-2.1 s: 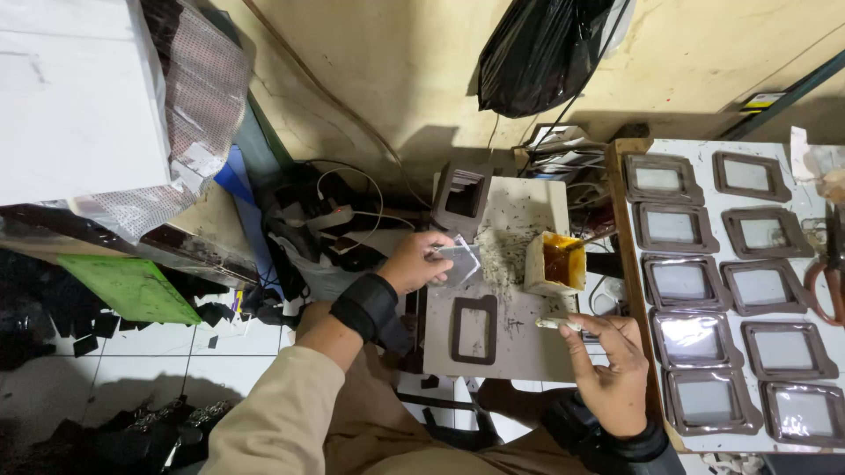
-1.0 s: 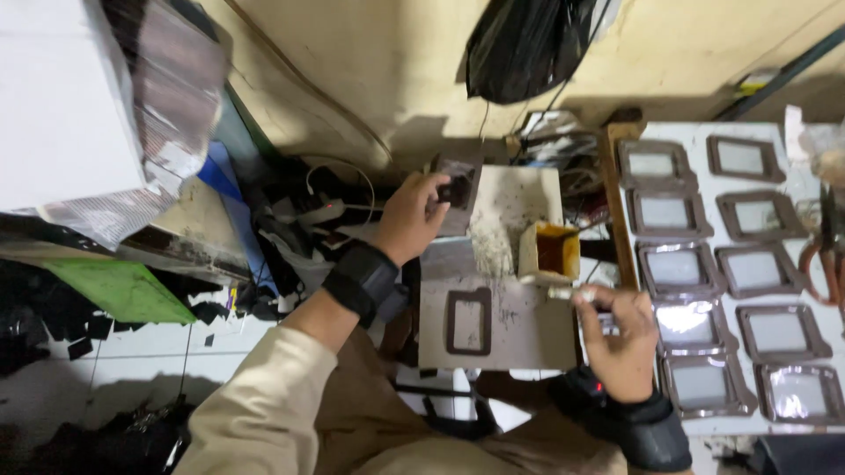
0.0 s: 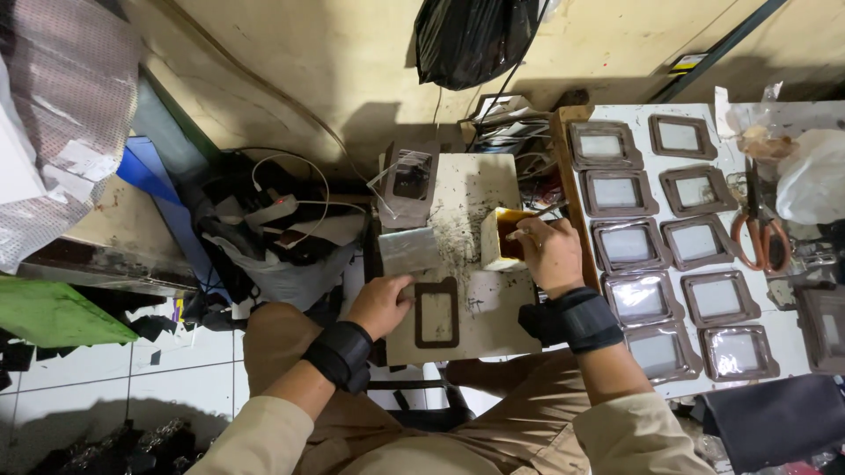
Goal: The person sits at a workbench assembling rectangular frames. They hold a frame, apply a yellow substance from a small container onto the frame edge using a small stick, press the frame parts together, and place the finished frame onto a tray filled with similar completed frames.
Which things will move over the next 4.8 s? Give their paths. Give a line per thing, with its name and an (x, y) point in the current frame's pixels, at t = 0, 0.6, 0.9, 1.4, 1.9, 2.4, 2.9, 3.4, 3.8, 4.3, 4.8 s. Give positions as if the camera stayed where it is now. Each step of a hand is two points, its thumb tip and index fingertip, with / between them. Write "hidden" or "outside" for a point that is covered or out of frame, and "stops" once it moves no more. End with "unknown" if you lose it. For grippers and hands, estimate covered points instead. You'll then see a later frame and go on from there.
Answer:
small white glue applicator stick: (516, 234) (520, 245) (465, 284) (435, 282) (432, 284) (430, 294) (433, 315) (481, 276) (520, 242) (516, 232) (518, 251)
left hand: (409, 299)/(413, 280) (415, 296)/(421, 277) (417, 293)/(420, 276) (418, 291)/(421, 272) (423, 295)/(424, 277) (425, 291)/(422, 275) (421, 296)/(425, 277) (420, 293)/(426, 273) (432, 336)/(442, 313) (421, 307)/(412, 315) (417, 316)/(417, 290)
right hand: (518, 236)/(520, 227) (524, 242)/(524, 232) (475, 284)/(473, 275) (440, 282)/(443, 273) (437, 285)/(439, 276) (437, 299)/(436, 289) (433, 318)/(433, 313) (438, 329)/(436, 330) (530, 244)/(531, 234) (523, 235)/(522, 226) (526, 246)/(518, 236)

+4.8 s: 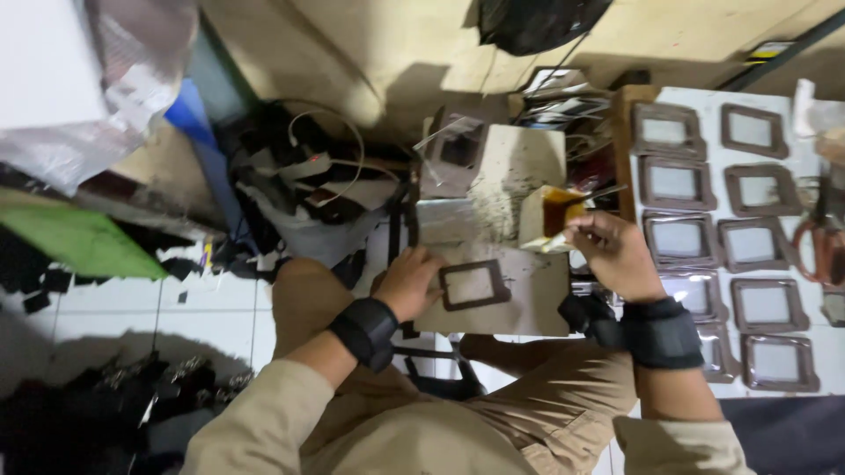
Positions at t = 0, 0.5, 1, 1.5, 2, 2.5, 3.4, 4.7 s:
brown rectangular frame: (473, 284) (471, 287) (469, 289) (470, 287) (474, 286) (468, 289) (455, 294) (459, 289)
small white glue applicator stick: (560, 239) (461, 270) (457, 268) (457, 280) (453, 301) (529, 250) (563, 225) (449, 256)
left hand: (440, 293)/(443, 266) (439, 290)/(441, 264) (443, 292)/(446, 265) (443, 293)/(443, 268) (444, 290)/(443, 269) (439, 285)/(440, 268) (450, 254)/(462, 244) (438, 275)/(436, 252)
right hand: (568, 235)/(562, 224) (467, 271)/(467, 266) (461, 271)/(464, 261) (460, 281)/(460, 274) (459, 301)/(454, 299) (534, 255)/(533, 248) (572, 219)/(571, 210) (454, 255)/(457, 246)

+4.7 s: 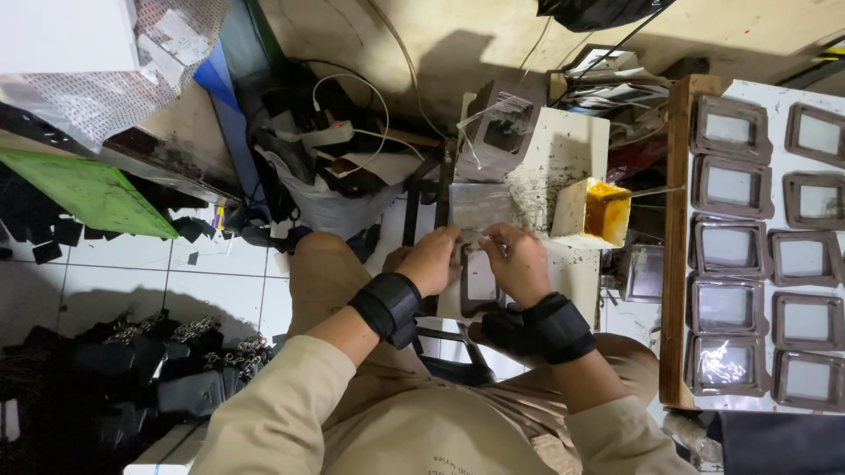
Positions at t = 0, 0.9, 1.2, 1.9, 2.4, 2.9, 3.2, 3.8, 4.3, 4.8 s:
small white glue applicator stick: (475, 245) (475, 270) (472, 281) (503, 282) (485, 269) (474, 268) (475, 277) (523, 277) (567, 277) (566, 258)
left hand: (462, 263)/(461, 239) (470, 282)/(464, 240) (463, 303)/(464, 244) (452, 288)/(477, 238) (461, 275)/(459, 258) (462, 273)/(455, 265) (461, 274)/(453, 266) (461, 277)/(451, 265) (456, 274)/(458, 261) (506, 249)/(514, 256)
right hand: (481, 244)/(485, 235) (480, 268)/(482, 260) (478, 280)/(477, 273) (509, 283)/(507, 274) (488, 275)/(490, 269) (481, 270)/(481, 268) (483, 279)/(480, 278) (488, 295)/(485, 301) (563, 274)/(561, 269) (570, 269)/(570, 266)

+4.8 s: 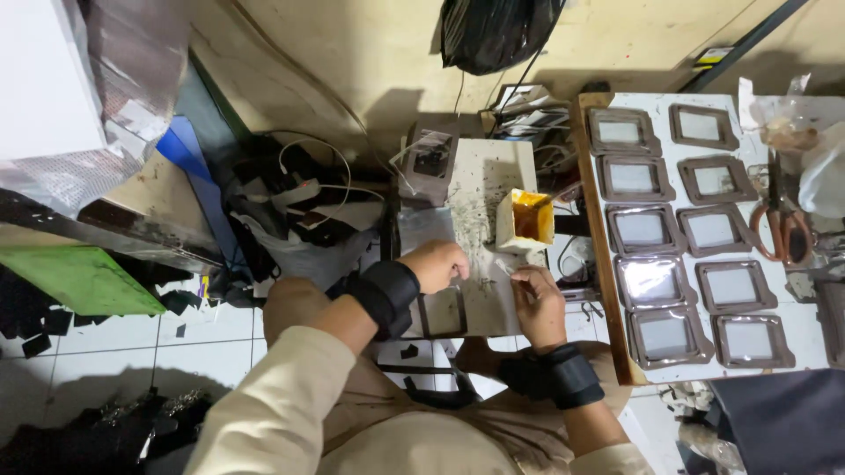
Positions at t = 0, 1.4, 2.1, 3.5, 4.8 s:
clear plastic sheet: (421, 158) (430, 195) (457, 277) (432, 305) (440, 303)
small white glue applicator stick: (507, 269) (488, 268) stops
left hand: (457, 272)/(465, 277) (421, 206)/(407, 205) (457, 284)/(447, 262) (416, 307)/(413, 312) (420, 304)/(418, 307)
right hand: (514, 279)/(512, 276) (513, 298)/(522, 285) (485, 310)/(490, 304) (455, 301)/(469, 274) (459, 301)/(472, 274)

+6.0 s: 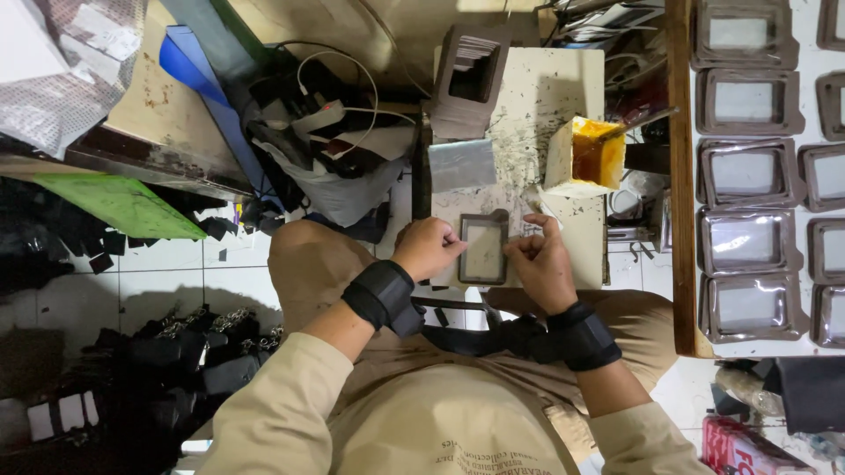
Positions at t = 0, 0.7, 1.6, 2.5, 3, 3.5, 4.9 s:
left hand: (462, 248)/(457, 250) (463, 247)/(457, 249) (464, 248)/(457, 251) (462, 246)/(456, 252) (466, 246)/(456, 248) (467, 240)/(470, 223) (467, 257)/(471, 216)
right hand: (507, 250)/(522, 221) (509, 251)/(526, 222) (509, 252)/(524, 223) (507, 252)/(523, 221) (510, 251)/(532, 214) (486, 230)/(518, 190) (511, 271)/(513, 205)

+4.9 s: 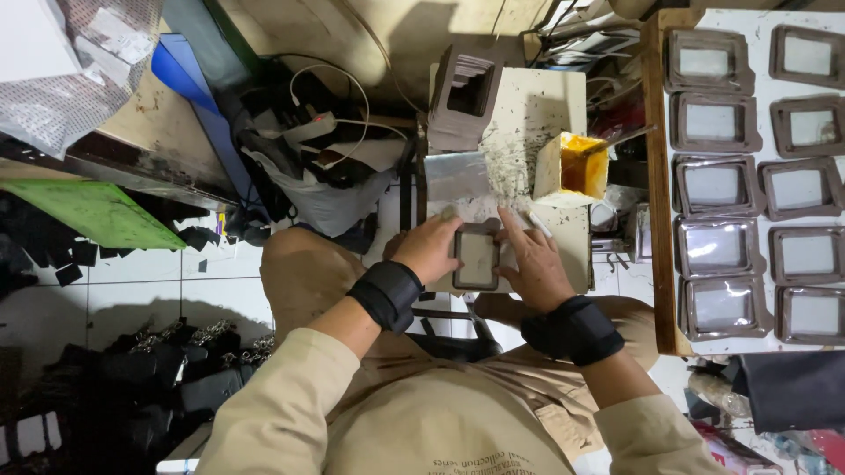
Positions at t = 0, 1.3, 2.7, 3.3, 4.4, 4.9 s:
brown rectangular frame: (477, 256) (478, 252) (476, 256) (482, 267) outside outside
clear plastic sheet: (477, 257) (478, 253) (476, 257) (481, 268) outside outside
left hand: (459, 259)/(462, 220) (458, 275)/(462, 225) (455, 247)/(461, 222) (465, 253)/(479, 227) (458, 268)/(447, 229) unknown
right hand: (501, 273)/(503, 208) (485, 286)/(516, 218) (498, 273)/(522, 212) (503, 264)/(528, 209) outside outside

